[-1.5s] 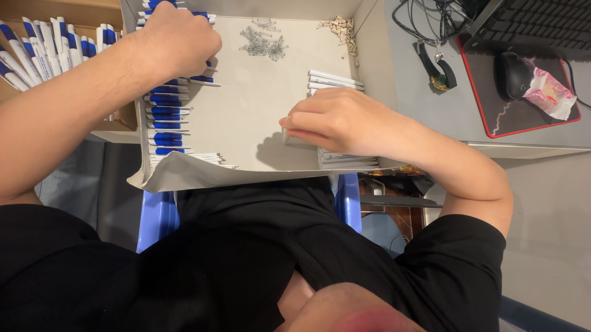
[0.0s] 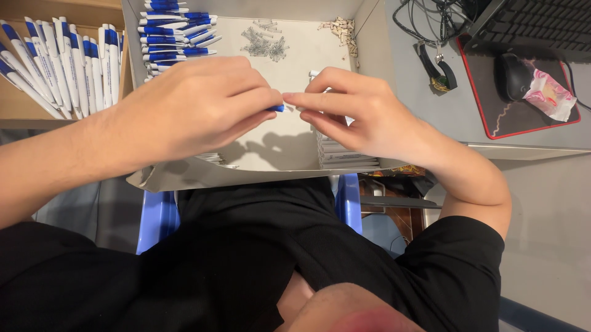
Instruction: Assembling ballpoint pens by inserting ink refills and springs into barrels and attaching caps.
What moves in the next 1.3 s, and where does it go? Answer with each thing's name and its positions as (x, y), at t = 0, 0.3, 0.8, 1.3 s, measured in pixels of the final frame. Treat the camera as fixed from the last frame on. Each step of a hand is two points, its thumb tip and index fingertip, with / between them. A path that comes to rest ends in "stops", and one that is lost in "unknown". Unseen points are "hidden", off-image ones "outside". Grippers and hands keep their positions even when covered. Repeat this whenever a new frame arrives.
blue pen grip section with refill: (276, 108) (279, 109) (283, 112) (285, 117)
left hand: (272, 106)/(264, 103) (276, 109)/(278, 99) (282, 115)/(280, 107) (285, 120)/(285, 113)
right hand: (305, 111)/(285, 99) (303, 115)/(288, 103) (300, 123)/(295, 107) (299, 124)/(304, 116)

